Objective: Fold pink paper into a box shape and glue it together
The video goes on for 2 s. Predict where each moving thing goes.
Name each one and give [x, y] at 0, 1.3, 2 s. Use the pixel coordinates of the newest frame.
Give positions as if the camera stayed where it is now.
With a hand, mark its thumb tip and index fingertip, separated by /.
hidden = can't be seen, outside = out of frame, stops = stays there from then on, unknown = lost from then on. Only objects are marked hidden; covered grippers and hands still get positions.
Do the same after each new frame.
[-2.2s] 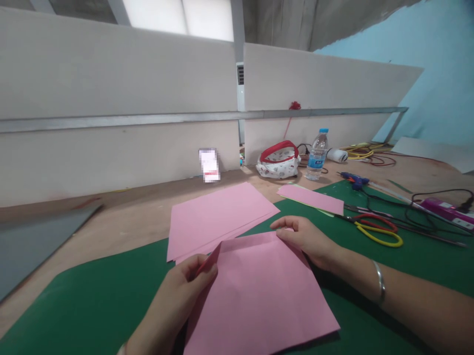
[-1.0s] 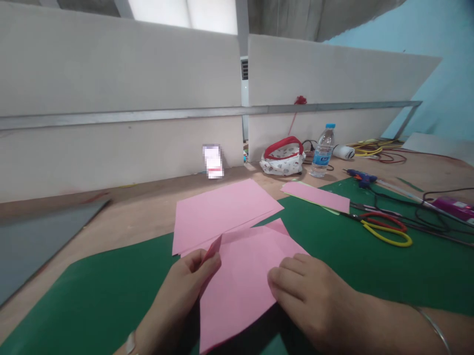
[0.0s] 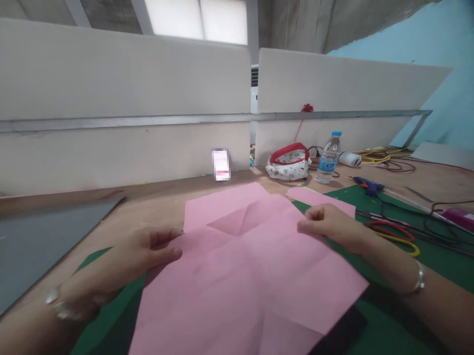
creased pink paper sheet: [244, 276] [244, 296] [251, 299]
right hand: [297, 227]/[314, 232] [259, 233]/[268, 247] [264, 260]/[254, 255]

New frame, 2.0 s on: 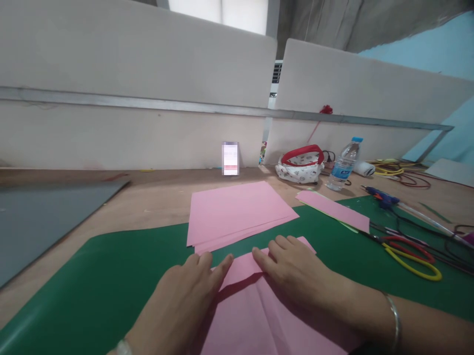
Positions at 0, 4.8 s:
creased pink paper sheet: [259, 306] [278, 313]
left hand: [203, 306]/[229, 265] [227, 252]/[215, 265]

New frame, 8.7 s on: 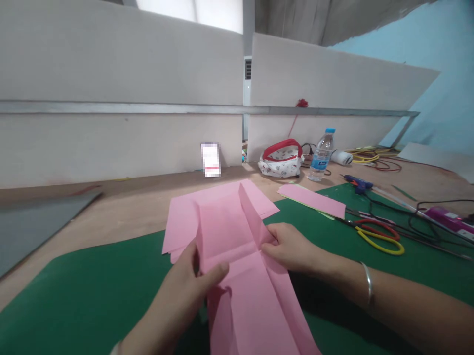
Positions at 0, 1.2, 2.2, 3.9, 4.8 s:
creased pink paper sheet: [243, 268] [242, 272] [235, 276] [229, 264] [232, 269]
left hand: [221, 263]/[219, 240] [228, 295]/[237, 298] [212, 259]/[209, 257] [203, 252]/[203, 268] [210, 261]/[203, 269]
right hand: [270, 248]/[274, 251] [267, 255]/[270, 253] [256, 259]/[256, 253] [267, 244]/[267, 242] [264, 248]/[264, 247]

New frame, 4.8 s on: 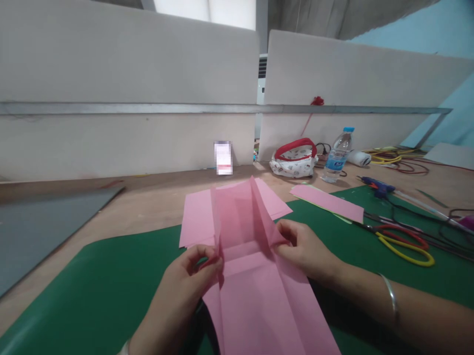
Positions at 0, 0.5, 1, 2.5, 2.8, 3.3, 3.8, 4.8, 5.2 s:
creased pink paper sheet: [248, 266] [248, 276] [249, 286] [263, 283] [261, 276] [259, 284] [258, 295] [273, 286] [270, 286]
left hand: [227, 257]/[219, 264] [233, 253]/[232, 264] unknown
right hand: [279, 247]/[280, 246] [274, 255]/[274, 261] [270, 279]/[265, 278] [260, 264]/[256, 250] [278, 241]/[285, 198] [258, 262]/[267, 276] [252, 279]/[267, 289] [256, 289]/[263, 298] [254, 292]/[257, 297]

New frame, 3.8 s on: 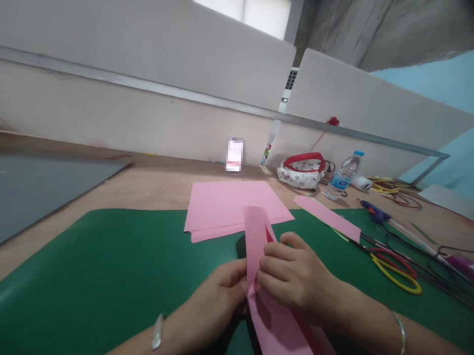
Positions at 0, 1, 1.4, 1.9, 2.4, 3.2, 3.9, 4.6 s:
creased pink paper sheet: [263, 288] [278, 281] [274, 281] [274, 282] [273, 287] [289, 299] [277, 295] [267, 293]
left hand: [270, 285]/[267, 284] [266, 289]/[266, 289] [258, 289]/[267, 288] [262, 296]/[270, 299] [258, 289]/[264, 288] [257, 298]/[270, 300] [245, 277]/[251, 283] [246, 271]/[250, 269]
right hand: [261, 271]/[272, 285] [265, 280]/[268, 290] [261, 284]/[261, 289] [260, 280]/[264, 291] [258, 276]/[256, 283] [273, 263]/[283, 286] [248, 254]/[254, 269] [239, 248]/[238, 256]

